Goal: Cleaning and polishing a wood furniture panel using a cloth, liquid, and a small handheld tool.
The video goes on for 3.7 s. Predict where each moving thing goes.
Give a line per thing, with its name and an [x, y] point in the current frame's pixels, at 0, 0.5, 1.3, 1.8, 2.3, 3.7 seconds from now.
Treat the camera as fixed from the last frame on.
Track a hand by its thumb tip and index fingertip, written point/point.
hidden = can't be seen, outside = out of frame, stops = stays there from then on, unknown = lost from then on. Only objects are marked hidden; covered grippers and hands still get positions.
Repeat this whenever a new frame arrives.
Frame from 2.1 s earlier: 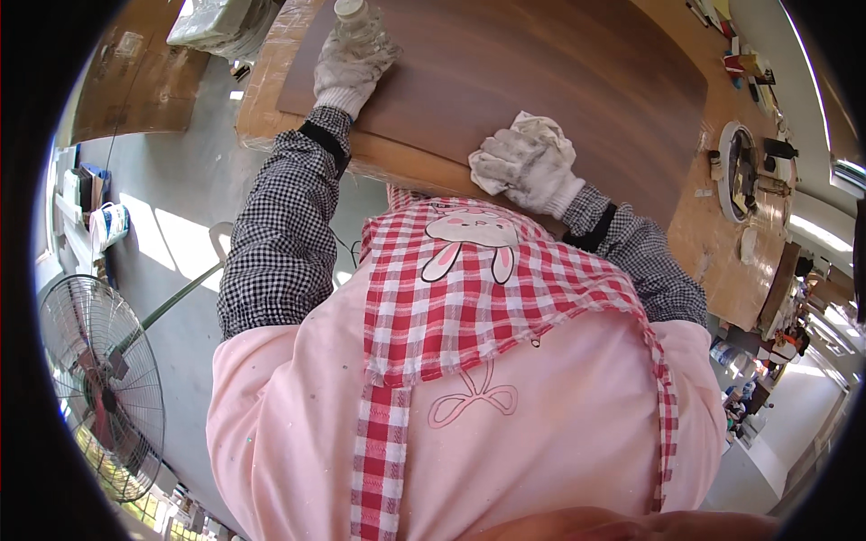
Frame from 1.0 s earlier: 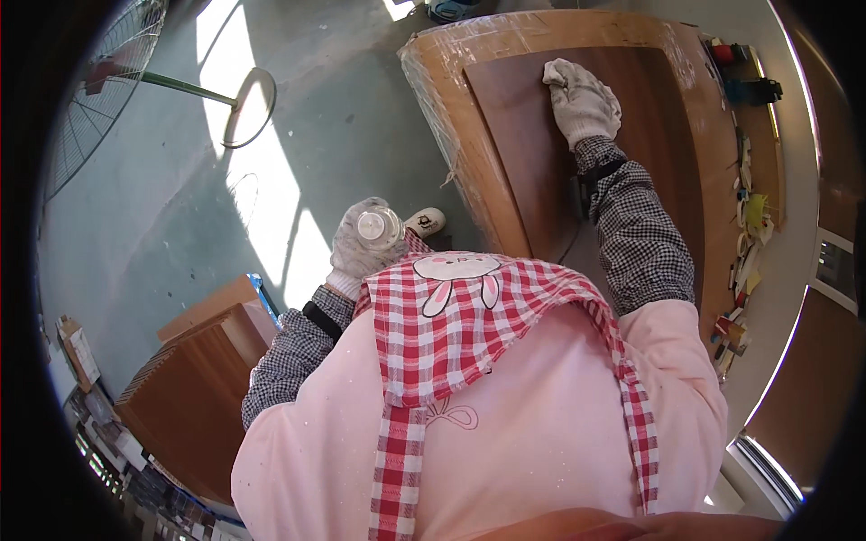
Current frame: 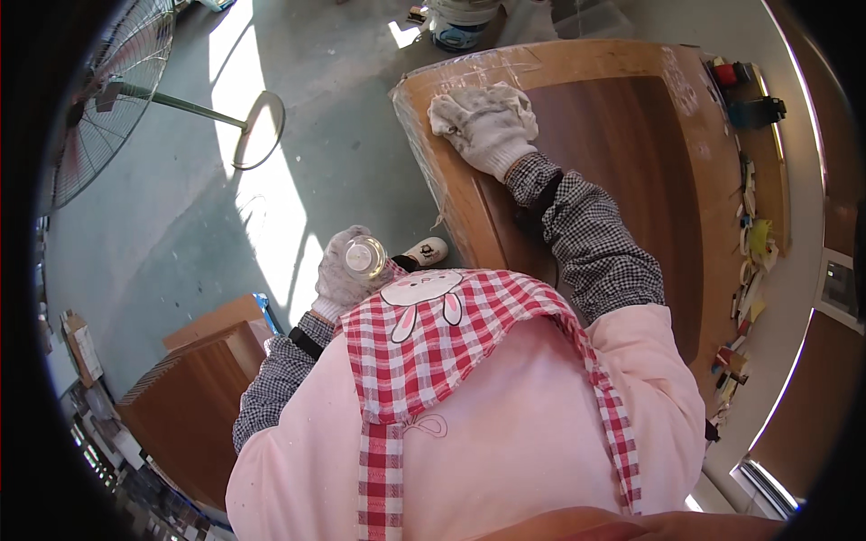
white wiping cloth: [480, 104] [531, 108] [608, 363] [608, 341] [589, 329] [572, 437]
clear plastic bottle with white cap: [364, 257] [351, 253] [560, 130] [553, 138] [562, 143] [548, 126]
left hand: [388, 269]/[362, 234] [373, 269]/[350, 229] [561, 140]/[568, 123] [549, 121]/[563, 122] [559, 134]/[568, 135] [542, 117]/[551, 116]
right hand: [461, 123]/[463, 96] [512, 114]/[521, 95] [601, 349]/[608, 352] [592, 326]/[604, 327] [581, 318]/[590, 315] [569, 423]/[572, 426]

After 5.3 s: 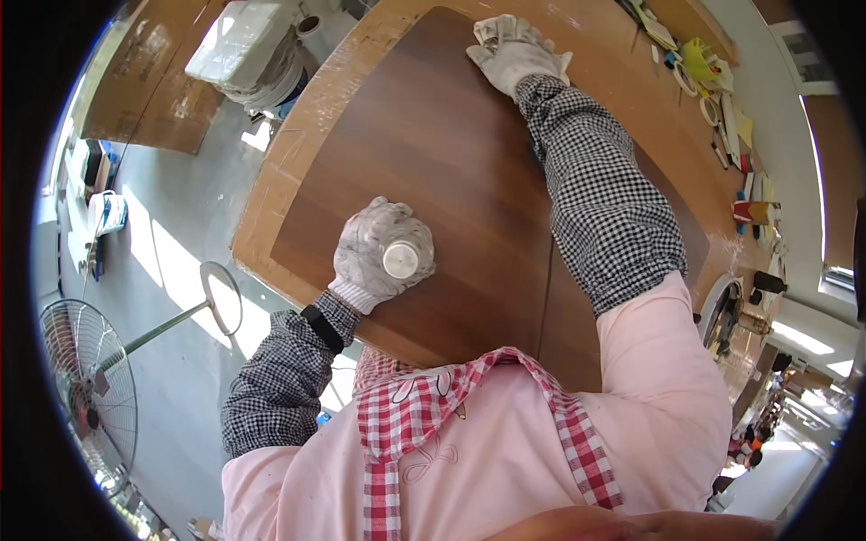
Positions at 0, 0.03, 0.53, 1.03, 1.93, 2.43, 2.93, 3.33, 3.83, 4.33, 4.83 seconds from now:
white wiping cloth: [514, 34] [499, 29] [498, 41] [687, 234] [407, 68] [491, 41] [702, 240] [635, 129] [327, 202] [593, 164] [308, 173]
clear plastic bottle with white cap: [403, 254] [404, 256] [400, 250] [411, 237] [415, 243] [409, 244] [421, 260] [367, 350] [346, 375] [322, 407] [312, 415]
left hand: [424, 268]/[404, 210] [423, 269]/[402, 212] [421, 266]/[401, 212] [431, 258]/[409, 202] [439, 259]/[417, 204] [429, 265]/[409, 208] [424, 253]/[415, 222] [384, 350]/[380, 302] [364, 368]/[356, 327] [349, 392]/[334, 359] [345, 404]/[321, 373]
right hand: [481, 49]/[511, 20] [464, 44]/[495, 13] [471, 55]/[493, 26] [676, 214]/[693, 212] [399, 92]/[413, 47] [468, 50]/[494, 22] [686, 231]/[697, 219] [625, 123]/[653, 119] [328, 241]/[311, 186] [566, 154]/[597, 131] [303, 190]/[309, 135]

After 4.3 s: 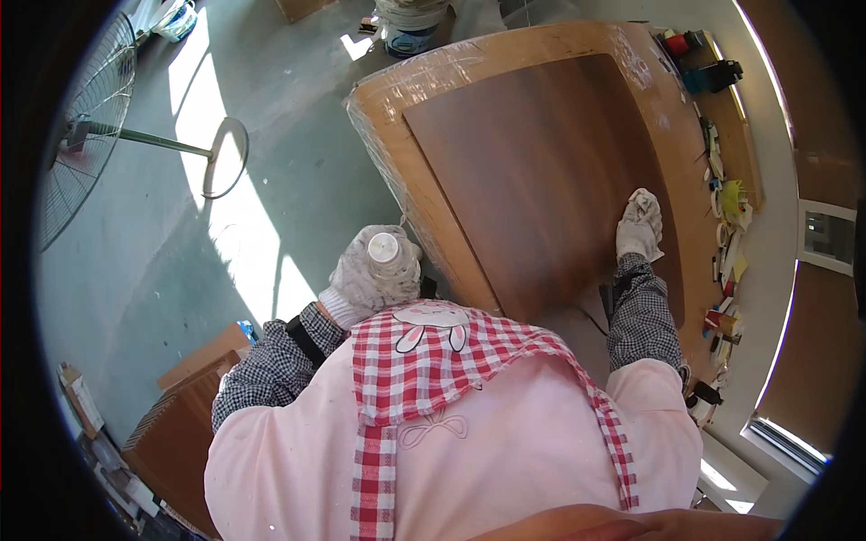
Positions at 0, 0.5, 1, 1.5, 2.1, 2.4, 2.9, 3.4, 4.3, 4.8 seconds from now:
white wiping cloth: [643, 216] [477, 86] [570, 249] [579, 360] [582, 428] [606, 445] [596, 451] stops
clear plastic bottle with white cap: [388, 257] [346, 270] [404, 265] [487, 300] [540, 387] [586, 407] [701, 358] [703, 324] [706, 339] [706, 339]
small cloth-wrapped applicator with dark tip: [649, 385] [649, 385] [649, 385] [649, 385] [649, 385] [649, 385] [649, 385] [649, 385] [642, 386] [651, 411]
left hand: [402, 267]/[397, 233] [374, 284]/[357, 246] [395, 254]/[413, 239] [458, 316]/[490, 266] [512, 382]/[546, 340] [557, 397]/[579, 378] [695, 339]/[703, 331] [699, 314]/[707, 307] [632, 379]/[647, 368] [628, 395]/[654, 378]
right hand: [628, 200]/[652, 200] [456, 94]/[484, 64] [538, 254]/[567, 228] [556, 341]/[585, 340] [571, 425]/[587, 421] [594, 429]/[614, 433] [564, 417]/[579, 413] [559, 423]/[574, 419] [573, 420]/[588, 417] [651, 415]/[659, 409]

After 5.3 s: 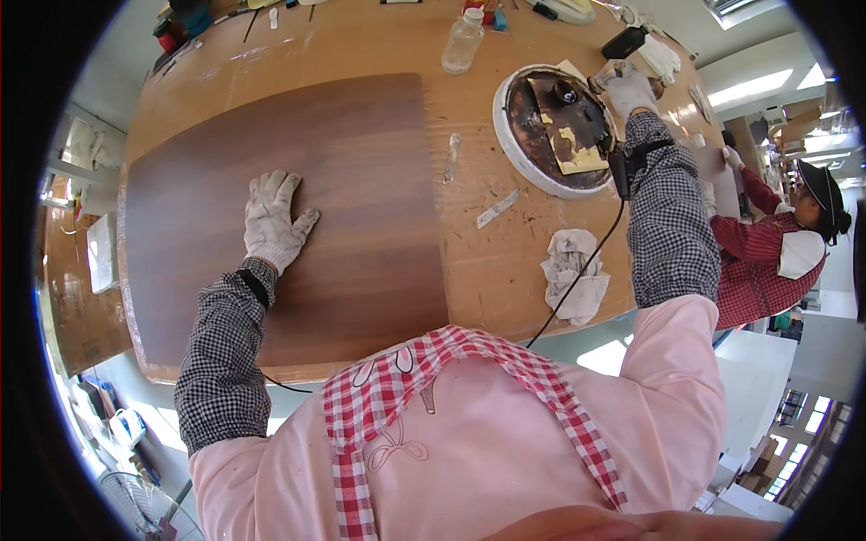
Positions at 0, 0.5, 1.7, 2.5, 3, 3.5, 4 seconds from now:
small cloth-wrapped applicator with dark tip: [608, 78] [576, 90] [465, 98] [453, 80] [394, 51] [375, 67] [385, 58]
left hand: [306, 211]/[293, 177] [301, 218]/[285, 183] [299, 223]/[283, 192] [300, 230]/[284, 193] [298, 233]/[281, 196] stops
right hand: [606, 72]/[613, 70] [580, 78]/[585, 74] [464, 76]/[461, 84] [451, 62]/[455, 73] [387, 37]/[393, 24] [367, 54]/[368, 47] [382, 47]/[385, 36]

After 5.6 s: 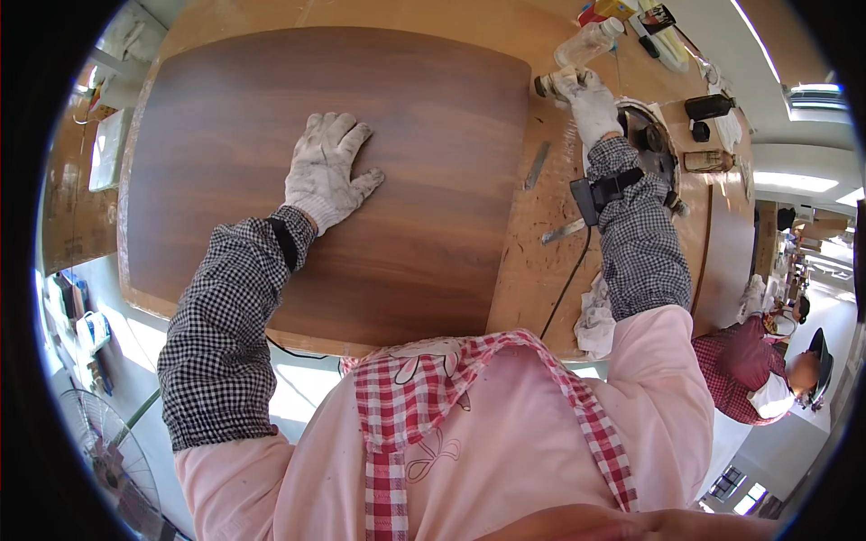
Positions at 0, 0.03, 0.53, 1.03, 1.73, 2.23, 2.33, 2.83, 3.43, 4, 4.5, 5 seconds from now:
small cloth-wrapped applicator with dark tip: [552, 84] [552, 80] [545, 118] [555, 69] [534, 188] [528, 153] [526, 193] [526, 214] [499, 343] [497, 343] [519, 327] [479, 331]
left hand: [369, 171]/[362, 131] [369, 172]/[362, 132] [371, 170]/[365, 129] [370, 165]/[365, 126] [371, 165]/[364, 126] [369, 160]/[362, 124] [371, 157]/[365, 122] [372, 150]/[363, 113] [374, 143]/[363, 105] [373, 139]/[362, 101] [291, 219]/[288, 187] [254, 244]/[247, 213]
right hand: [557, 80]/[560, 74] [557, 76]/[561, 70] [551, 113]/[558, 102] [557, 65]/[566, 58] [542, 189]/[553, 172] [534, 150]/[551, 134] [529, 194]/[547, 174] [530, 220]/[554, 202] [495, 354]/[510, 332] [494, 349]/[512, 328] [507, 334]/[535, 326] [464, 336]/[492, 332]

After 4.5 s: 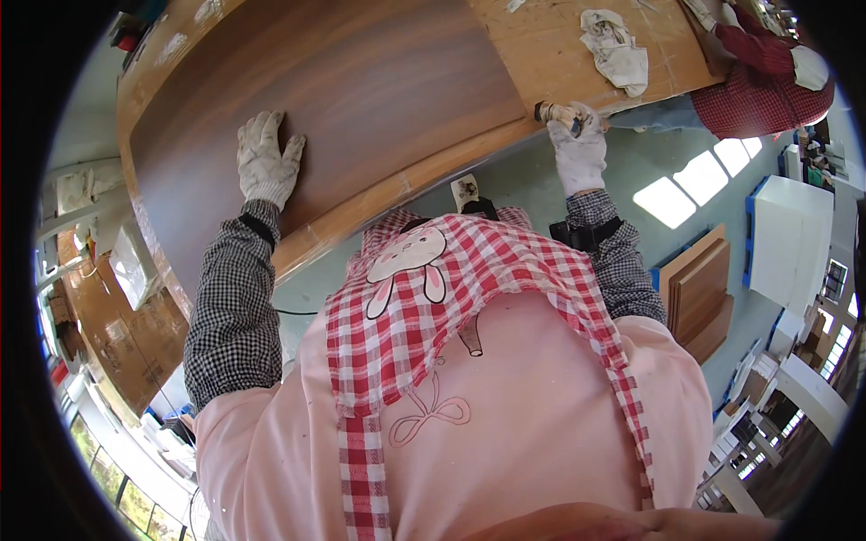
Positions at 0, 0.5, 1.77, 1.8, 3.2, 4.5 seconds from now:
small cloth-wrapped applicator with dark tip: [555, 114] [518, 129] [400, 182] [402, 180] [209, 295] [489, 141]
left hand: [294, 137]/[278, 114] [274, 182]/[254, 159] [277, 175]/[257, 155] [276, 176]/[257, 157] [414, 361]/[407, 360] [297, 313]/[294, 309]
right hand: [548, 124]/[569, 105] [508, 142]/[531, 123] [412, 185]/[413, 179] [414, 184]/[413, 178] [213, 294]/[203, 295] [491, 152]/[470, 135]

